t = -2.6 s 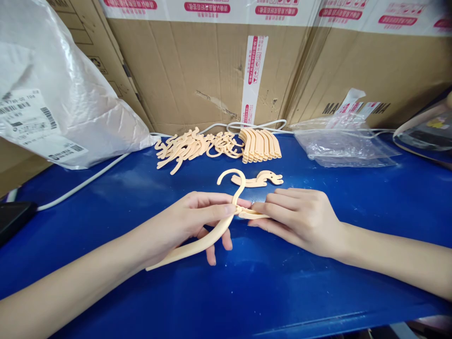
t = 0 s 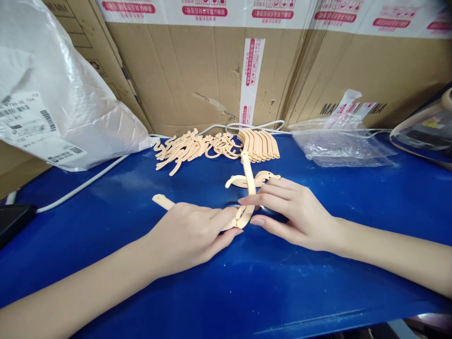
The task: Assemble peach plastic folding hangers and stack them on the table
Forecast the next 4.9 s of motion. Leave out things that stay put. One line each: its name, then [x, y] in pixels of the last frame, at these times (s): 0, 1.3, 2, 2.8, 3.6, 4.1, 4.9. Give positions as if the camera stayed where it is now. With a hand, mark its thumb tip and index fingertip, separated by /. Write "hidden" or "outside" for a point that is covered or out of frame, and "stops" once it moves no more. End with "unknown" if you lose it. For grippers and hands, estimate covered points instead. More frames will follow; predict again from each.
peach folding hanger with hook: [242, 217] [273, 180] [269, 182] [253, 182] [273, 182] [271, 181] [275, 175]
small peach hanger extension piece: [258, 182] [234, 183] [215, 196] [211, 195] [214, 191] [218, 204] [221, 209]
small peach hanger extension piece: [263, 175] [234, 176] [217, 182] [216, 184] [209, 189] stops
left hand: [236, 228]/[237, 219] [236, 213]/[228, 181] [221, 204]/[212, 193] [214, 196]/[207, 195] [220, 192]/[208, 203] [231, 207]/[221, 204] [231, 210]/[220, 216]
right hand: [254, 219]/[243, 206] [274, 179]/[269, 174] [269, 174]/[263, 171] [252, 198]/[255, 193] [254, 214]/[252, 208] [254, 214]/[244, 202] [254, 210]/[241, 196]

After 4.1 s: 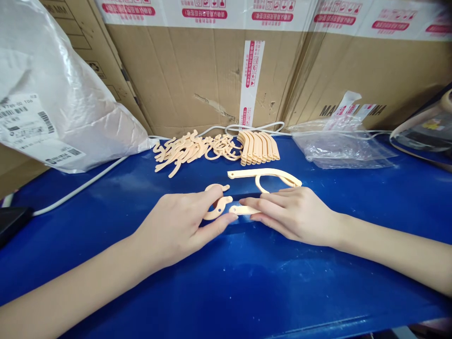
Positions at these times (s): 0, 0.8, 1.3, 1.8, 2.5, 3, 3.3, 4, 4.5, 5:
peach folding hanger with hook: [272, 184] [276, 178] [275, 181] [271, 183] [268, 187] [269, 186] [267, 189] [265, 186] [254, 186] [249, 197]
small peach hanger extension piece: [218, 208] [221, 214] [222, 220] [222, 220] [221, 219] [222, 221] [221, 224] hidden hidden hidden
left hand: [231, 211]/[221, 207] [231, 214]/[220, 220] [234, 223]/[218, 227] [235, 223]/[211, 222] [231, 223]/[205, 222] [230, 224]/[206, 223] [230, 220]/[204, 227] [236, 220]/[222, 240] [229, 216]/[220, 237] [225, 222]/[216, 225]
right hand: [254, 218]/[244, 205] [254, 214]/[241, 200] [254, 220]/[242, 206] [252, 223]/[239, 208] [253, 227]/[240, 210] [253, 224]/[240, 210] [252, 226]/[240, 209] [251, 226]/[239, 210] [265, 188]/[258, 192] [261, 192]/[250, 189]

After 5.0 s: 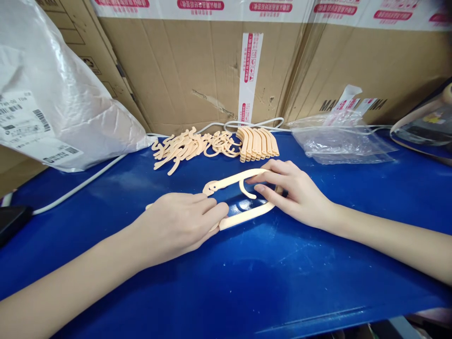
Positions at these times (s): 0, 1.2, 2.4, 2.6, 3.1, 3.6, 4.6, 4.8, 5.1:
peach folding hanger with hook: [247, 193] [248, 193] [238, 200] [238, 205] [232, 206] [220, 207] [221, 209] [222, 208] [221, 203]
small peach hanger extension piece: hidden [235, 209] [224, 196] [223, 193] [221, 186] [224, 184] [232, 192] [233, 192] [228, 185]
small peach hanger extension piece: [208, 189] [208, 189] hidden hidden hidden hidden [290, 187] [286, 184] [281, 181]
left hand: [223, 217]/[215, 221] [224, 210]/[234, 205] [211, 193]/[203, 207] [205, 191]/[194, 208] [219, 205]/[206, 199] [209, 197]/[207, 201] [218, 196]/[221, 193] [218, 197]/[222, 194] [215, 189]/[219, 186]
right hand: [259, 188]/[249, 185] [257, 185]/[247, 178] [252, 209]/[242, 203] [253, 230]/[241, 211] [252, 205]/[223, 182] [232, 181]/[208, 150] [273, 172]/[264, 168] [270, 184]/[256, 183] [270, 189]/[253, 186]

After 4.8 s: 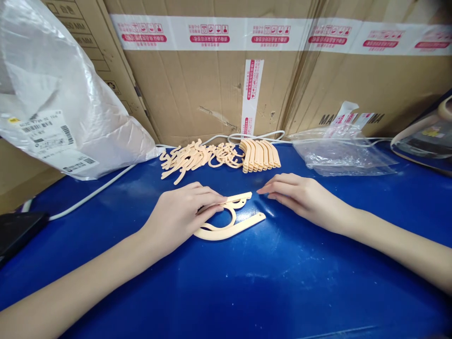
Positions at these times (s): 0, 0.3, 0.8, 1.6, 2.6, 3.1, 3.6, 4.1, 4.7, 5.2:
peach folding hanger with hook: [226, 218] [225, 213] [236, 213] [235, 206] [239, 209] [239, 210] [240, 211] [239, 213] [239, 213] [226, 220]
small peach hanger extension piece: [237, 202] [232, 196] [233, 193] [233, 187] [240, 194] [241, 195] [242, 196] [242, 198] [241, 198] [229, 187]
small peach hanger extension piece: [287, 197] [282, 193] [275, 188] [268, 198] [271, 209] [271, 212] [271, 215] [272, 219] [280, 220] [272, 218]
left hand: [222, 208]/[227, 205] [220, 200]/[223, 197] [240, 233]/[248, 223] [234, 221]/[230, 225] [239, 229]/[245, 224] [239, 228]/[245, 225] [239, 230]/[240, 231] [240, 231]/[241, 231] [239, 232]/[244, 230] [225, 214]/[236, 210]
right hand: [272, 196]/[259, 195] [272, 201]/[256, 197] [267, 193]/[266, 192] [269, 199]/[260, 201] [265, 219]/[278, 221] [267, 219]/[280, 217] [267, 218]/[278, 215] [267, 223]/[275, 220] [265, 225]/[271, 224] [272, 242]/[266, 239]

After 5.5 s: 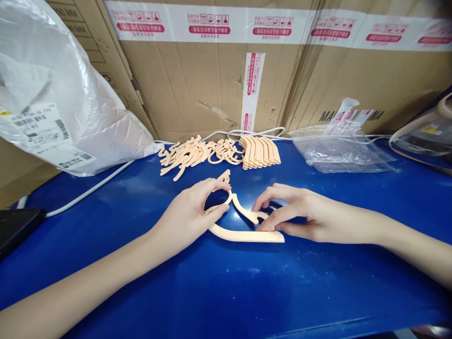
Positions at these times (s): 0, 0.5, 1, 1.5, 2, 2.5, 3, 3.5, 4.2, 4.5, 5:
peach folding hanger with hook: [227, 215] [227, 219] [226, 220] [226, 220] [233, 215] [243, 216] [248, 215] [247, 217] [244, 225] [240, 218] [218, 194]
small peach hanger extension piece: [226, 179] [225, 179] [224, 180] [223, 180] [223, 193] [222, 206] [232, 201] [234, 205] hidden hidden hidden
small peach hanger extension piece: [253, 216] [250, 230] [250, 231] [252, 230] [258, 209] [262, 192] [255, 194] [247, 197] hidden hidden hidden
left hand: [227, 203]/[231, 192] [228, 204]/[231, 191] [227, 203]/[230, 192] [225, 198]/[231, 193] [209, 200]/[230, 197] [215, 203]/[235, 201] [221, 204]/[235, 196] [221, 213]/[238, 197] [222, 234]/[245, 203] [238, 241]/[238, 207] [221, 207]/[217, 185]
right hand: [277, 227]/[261, 238] [267, 263]/[270, 250] [269, 262]/[274, 250] [278, 247]/[287, 248] [280, 215]/[270, 221] [276, 204]/[265, 215] [270, 200]/[259, 200] [269, 203]/[258, 201] [271, 264]/[240, 203] [260, 241]/[243, 193] [262, 222]/[245, 203]

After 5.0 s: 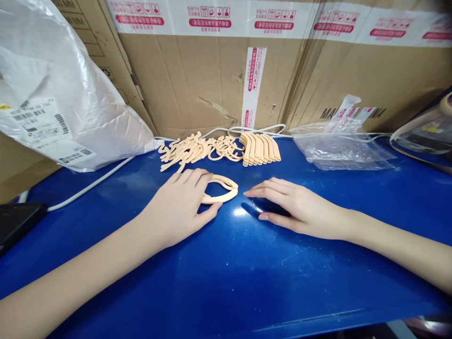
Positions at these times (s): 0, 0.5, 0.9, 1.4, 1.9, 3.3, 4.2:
peach folding hanger with hook: [218, 189] [216, 184] [213, 182] [207, 178] [199, 178] stops
left hand: [221, 202]/[217, 181] [215, 195]/[211, 173] [212, 192]/[206, 171] [203, 190]/[199, 170] [185, 172]/[184, 155] [168, 161]/[179, 146] [181, 158]/[180, 144]

